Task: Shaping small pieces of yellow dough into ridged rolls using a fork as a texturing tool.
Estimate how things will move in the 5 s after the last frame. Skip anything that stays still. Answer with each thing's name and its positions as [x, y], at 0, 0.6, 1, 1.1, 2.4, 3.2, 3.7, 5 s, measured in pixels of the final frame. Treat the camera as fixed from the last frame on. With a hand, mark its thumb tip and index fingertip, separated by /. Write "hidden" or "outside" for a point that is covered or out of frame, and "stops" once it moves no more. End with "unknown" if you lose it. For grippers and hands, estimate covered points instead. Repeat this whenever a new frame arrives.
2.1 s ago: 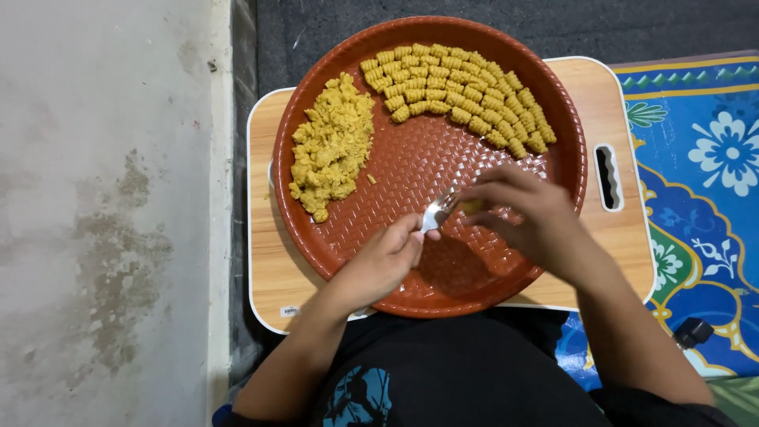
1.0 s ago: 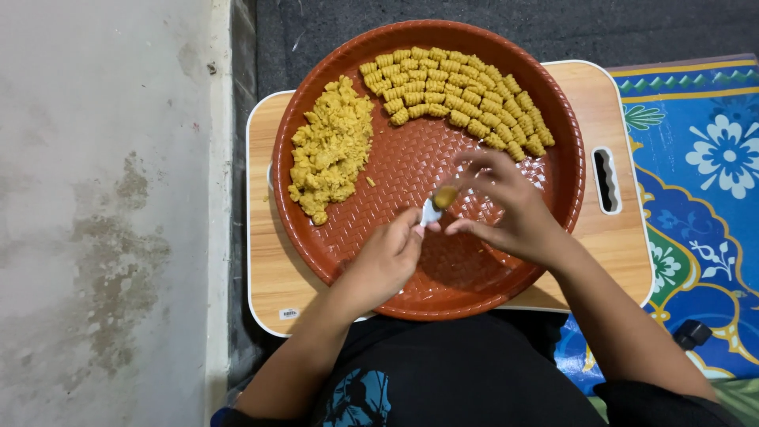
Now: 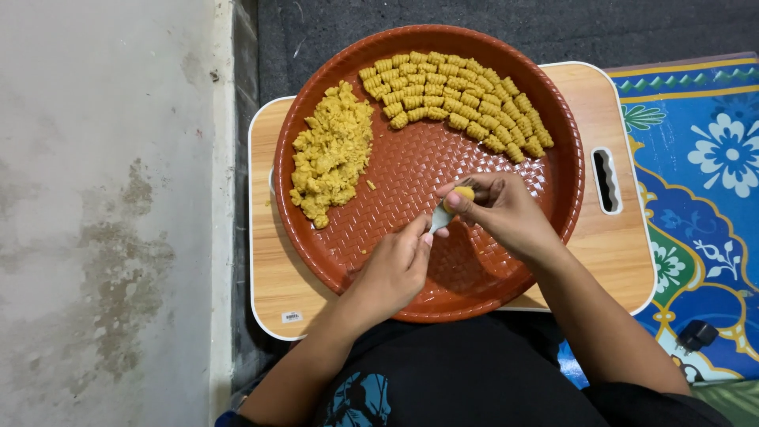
metal fork: [439, 219] [439, 218] [437, 219] [439, 221] [438, 232] [426, 219] stops
small yellow dough piece: [463, 195] [457, 199] [461, 194] [463, 193] [461, 213] [453, 185] [449, 190] [446, 185]
left hand: [426, 239]/[444, 237] [425, 239]/[444, 240] [425, 241]/[445, 240] [425, 241]/[445, 239] [421, 248]/[441, 256] [419, 237]/[438, 238] [416, 240]/[435, 242] [415, 239]/[430, 245]
right hand: [446, 199]/[444, 198] [457, 179]/[447, 199] [452, 188]/[444, 199] [446, 195]/[441, 198] [469, 234]/[455, 205] [444, 200]/[437, 200] stops

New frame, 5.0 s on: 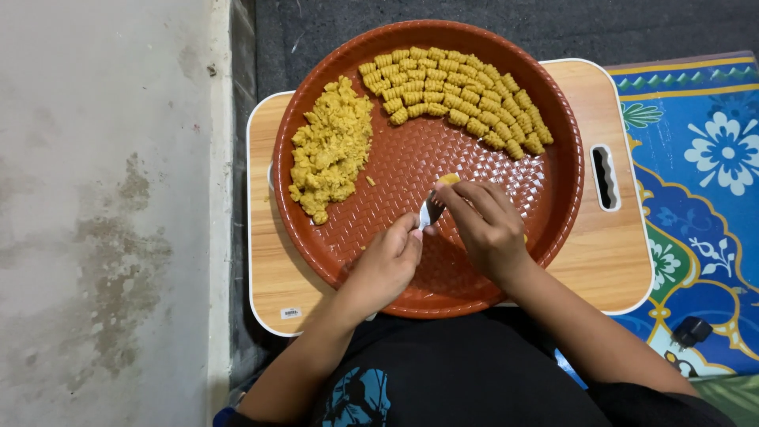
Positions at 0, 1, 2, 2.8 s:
metal fork: [425, 217] [423, 220] [401, 220] [397, 230]
small yellow dough piece: [448, 181] [434, 196] [551, 134] [547, 142]
left hand: [417, 235]/[432, 242] [414, 237]/[433, 240] [392, 238]/[408, 238] [386, 249]/[391, 253]
right hand: [449, 193]/[439, 193] [441, 198]/[441, 191] [557, 138]/[560, 131] [562, 141]/[565, 134]

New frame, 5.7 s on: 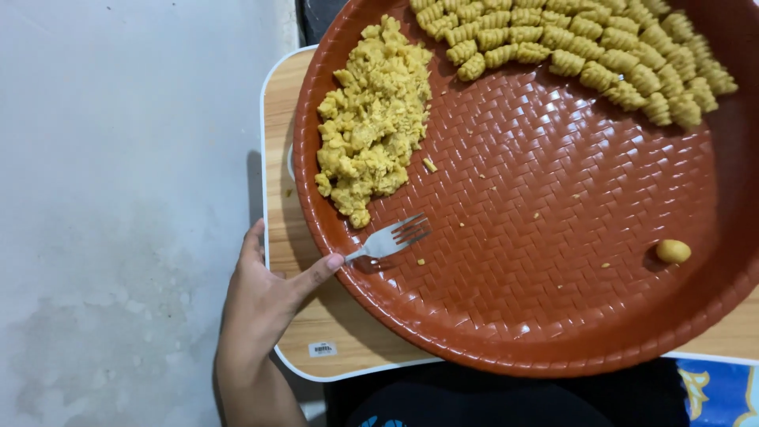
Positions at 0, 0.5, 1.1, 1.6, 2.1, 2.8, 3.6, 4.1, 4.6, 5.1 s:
metal fork: [377, 246] [377, 262] [393, 279] [387, 283] [372, 277] [368, 270] [418, 244] [416, 247] [421, 238] [422, 236]
round red-brown tray: [540, 142] [531, 163] [501, 203] [485, 216] [468, 222] [438, 222] stops
wooden lap table: [563, 184] [558, 201] [517, 229] [500, 240] [478, 248] [453, 253] stops
small yellow dough piece: [720, 82] [693, 105] [628, 148] [605, 165] [585, 180] [559, 186] stops
small yellow dough ball: [672, 251] [650, 261] [600, 268] [578, 272] [553, 277] [528, 270] [455, 217] [450, 215] [457, 200] [460, 198]
left hand: [340, 264]/[263, 226] [346, 278]/[263, 241] [367, 292]/[288, 263] [363, 296]/[294, 266] [349, 291]/[282, 260] [328, 290]/[330, 310] [390, 268]/[406, 279] [388, 270]/[402, 283] [398, 261]/[413, 271] [398, 259]/[414, 268]

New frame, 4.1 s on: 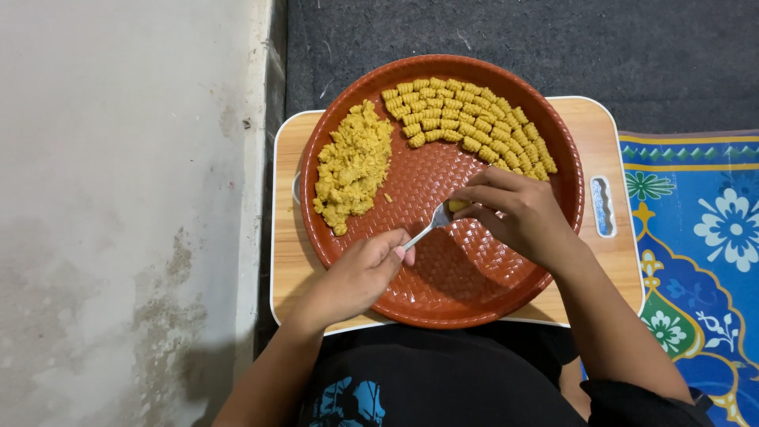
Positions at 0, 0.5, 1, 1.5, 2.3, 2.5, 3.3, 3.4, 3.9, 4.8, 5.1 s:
small yellow dough ball: [458, 205] [464, 192] [467, 189] [475, 187] [468, 193] [469, 193] [474, 185] [475, 187] [464, 189] [457, 187] [460, 182]
left hand: [399, 253]/[412, 266] [408, 246]/[422, 257] [408, 244]/[423, 254] [410, 246]/[425, 256] [409, 248]/[423, 259] [409, 248]/[422, 260] [408, 247]/[421, 258] [408, 248]/[421, 259] stops
right hand: [464, 202]/[457, 197] [448, 207]/[460, 164] [445, 199]/[450, 179] [455, 186]/[456, 181] [474, 172]/[461, 185] [485, 164]/[464, 185] [453, 188]/[454, 181] [452, 190]/[454, 180] [451, 194]/[474, 167] [453, 196]/[445, 200] [455, 190]/[446, 189]

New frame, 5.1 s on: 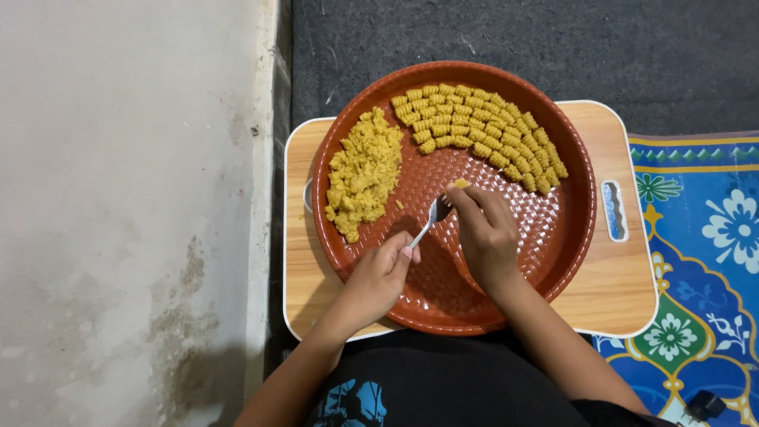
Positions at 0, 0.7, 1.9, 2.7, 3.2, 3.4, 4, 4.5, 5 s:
metal fork: [427, 227] [423, 225] [411, 237] [396, 264] stops
small yellow dough ball: [460, 185] [454, 183] [483, 159] [467, 155] [460, 152] stops
pinch of crumbly yellow dough: hidden hidden hidden hidden hidden hidden hidden [374, 178] [387, 156]
left hand: [406, 254]/[418, 266] [400, 253]/[414, 265] [390, 262]/[399, 274] [379, 278]/[382, 280] [377, 281]/[381, 273] [377, 282]/[380, 277] [377, 278]/[378, 274] [377, 275]/[375, 270] [368, 227]/[366, 221]
right hand: [456, 193]/[447, 192] [457, 189]/[450, 186] [485, 165]/[482, 159] [466, 162]/[464, 152] [462, 151]/[464, 154] [436, 164]/[421, 151] [378, 174]/[370, 171] [383, 180]/[373, 173] [387, 163]/[384, 149]

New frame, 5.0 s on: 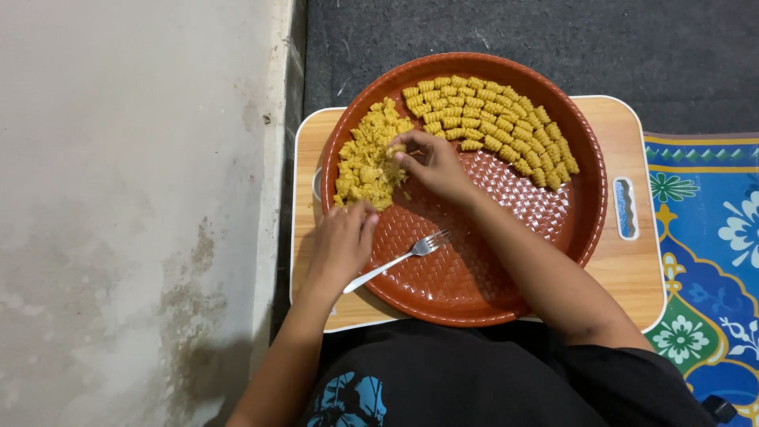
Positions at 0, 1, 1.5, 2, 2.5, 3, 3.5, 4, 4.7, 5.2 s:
pinch of crumbly yellow dough: [395, 151] [403, 170] [414, 158] [411, 158] [404, 155] [401, 150] [411, 146] [405, 156] [397, 166] [400, 165]
left hand: [374, 221]/[373, 215] [386, 165]/[383, 166] [390, 171]/[387, 165] [390, 170]/[387, 168] [390, 168]/[385, 170] [389, 163]/[384, 169] [386, 166]/[385, 170] [384, 175]/[385, 174] [396, 169]/[383, 171] [400, 173]/[385, 175]
right hand: [395, 158]/[392, 144] [408, 184]/[407, 169] [410, 167]/[405, 161] [412, 154]/[406, 151] [402, 161]/[396, 158] [411, 149]/[394, 137] [407, 147]/[401, 142] [407, 150]/[402, 149] [392, 163]/[392, 156] [401, 161]/[401, 158]

